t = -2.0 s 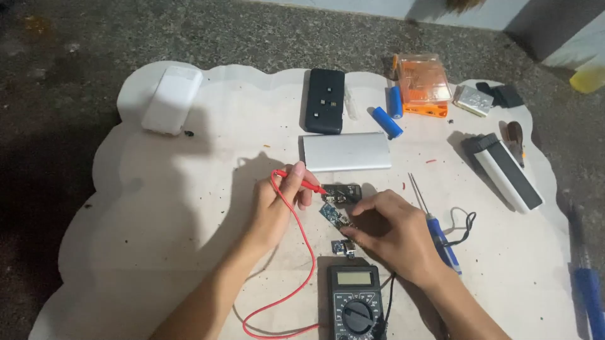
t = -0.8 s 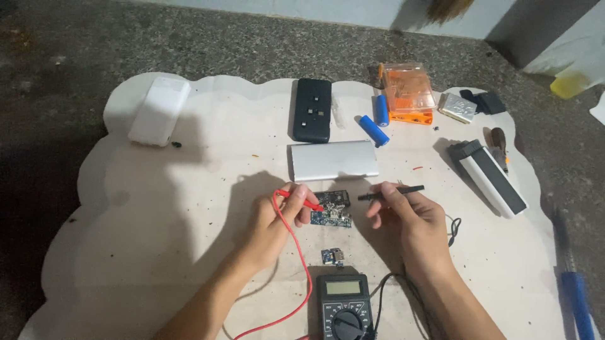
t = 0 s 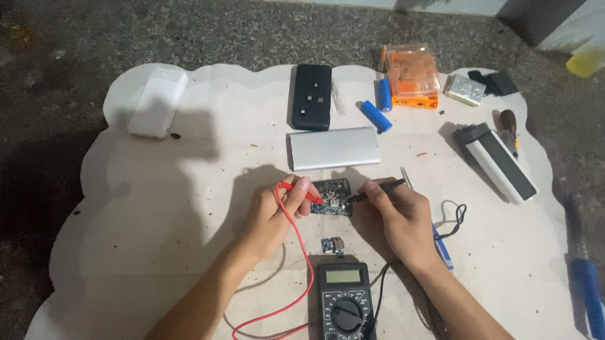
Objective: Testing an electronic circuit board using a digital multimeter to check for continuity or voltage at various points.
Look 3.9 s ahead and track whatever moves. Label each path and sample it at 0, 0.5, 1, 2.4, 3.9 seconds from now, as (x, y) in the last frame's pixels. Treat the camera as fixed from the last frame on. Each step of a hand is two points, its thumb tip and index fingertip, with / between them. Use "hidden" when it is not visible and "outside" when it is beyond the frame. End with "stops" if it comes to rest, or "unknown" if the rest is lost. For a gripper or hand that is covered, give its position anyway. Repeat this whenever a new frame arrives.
black multimeter probe: (378, 190) (377, 193) (367, 197) (376, 192) (377, 194)
left hand: (304, 180)/(315, 198) (306, 183)/(315, 200) (307, 181)/(317, 198) (319, 192)/(323, 205) (309, 185)/(315, 205)
right hand: (371, 183)/(367, 192) (361, 189)/(358, 202) (354, 194)/(346, 204) (371, 191)/(363, 202) (369, 189)/(363, 199)

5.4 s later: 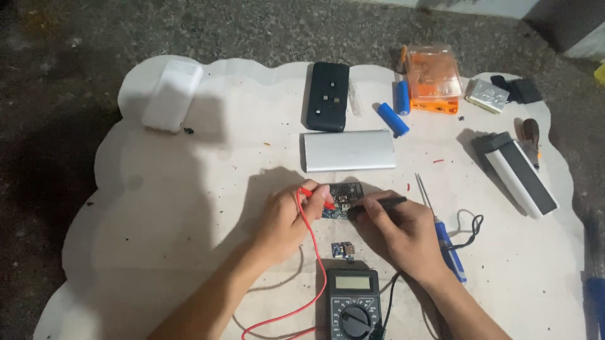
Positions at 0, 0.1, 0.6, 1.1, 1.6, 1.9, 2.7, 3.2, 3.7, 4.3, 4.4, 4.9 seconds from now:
black multimeter probe: (380, 205) (380, 207) (377, 205) (376, 206) (374, 210) (379, 205) (386, 200) (391, 198) (393, 199) (385, 204) stops
left hand: (324, 190)/(325, 207) (323, 190)/(325, 208) (323, 189)/(327, 206) (319, 187)/(326, 206) (316, 187)/(324, 205) (322, 191)/(326, 208) (330, 196)/(335, 199) (329, 193)/(334, 201) (316, 186)/(324, 202) stops
right hand: (363, 198)/(354, 205) (361, 201)/(352, 208) (360, 201)/(351, 209) (363, 205)/(356, 211) (364, 208)/(357, 207) (369, 203)/(359, 207) (374, 195)/(368, 206) (385, 194)/(376, 203) (391, 202)/(386, 210) (376, 204)/(375, 217) (376, 202)/(375, 217) (381, 201)/(379, 214)

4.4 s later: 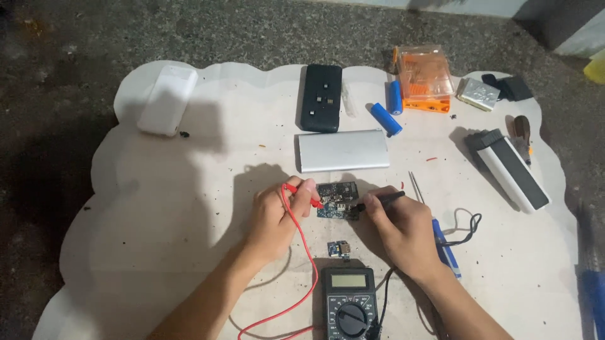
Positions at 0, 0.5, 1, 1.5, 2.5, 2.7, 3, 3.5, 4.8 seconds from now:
red multimeter probe: (303, 195) (305, 197) (304, 195) (309, 196) (315, 198) (314, 198) (316, 201) (317, 199) (310, 198)
left hand: (307, 183)/(316, 201) (311, 185)/(317, 203) (310, 186)/(316, 202) (310, 183)/(323, 199) (319, 188)/(327, 204) (319, 189)/(327, 204) (322, 191)/(328, 206) (323, 191)/(323, 210) (315, 186)/(320, 204)
right hand: (370, 200)/(370, 214) (375, 199)/(374, 212) (383, 196)/(377, 205) (381, 192)/(376, 203) (365, 196)/(360, 210) (366, 195)/(360, 207) (363, 194)/(356, 208) (381, 188)/(373, 199) (384, 191)/(377, 199)

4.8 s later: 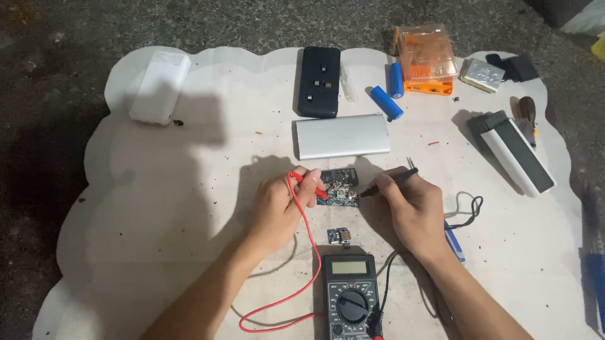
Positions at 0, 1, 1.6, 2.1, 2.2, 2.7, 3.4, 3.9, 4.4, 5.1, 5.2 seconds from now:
black multimeter probe: (390, 181) (388, 183) (385, 182) (385, 183) (386, 182) (376, 188) stops
left hand: (315, 173)/(320, 191) (316, 173)/(321, 191) (314, 172)/(319, 190) (308, 168)/(319, 187) (311, 172)/(321, 187) (320, 178)/(323, 192) (322, 178)/(323, 195) stops
right hand: (385, 177)/(378, 186) (384, 181)/(379, 190) (381, 181)/(375, 189) (385, 182)/(380, 190) (382, 182)/(379, 189) (363, 182)/(359, 196) (364, 183)/(356, 194) stops

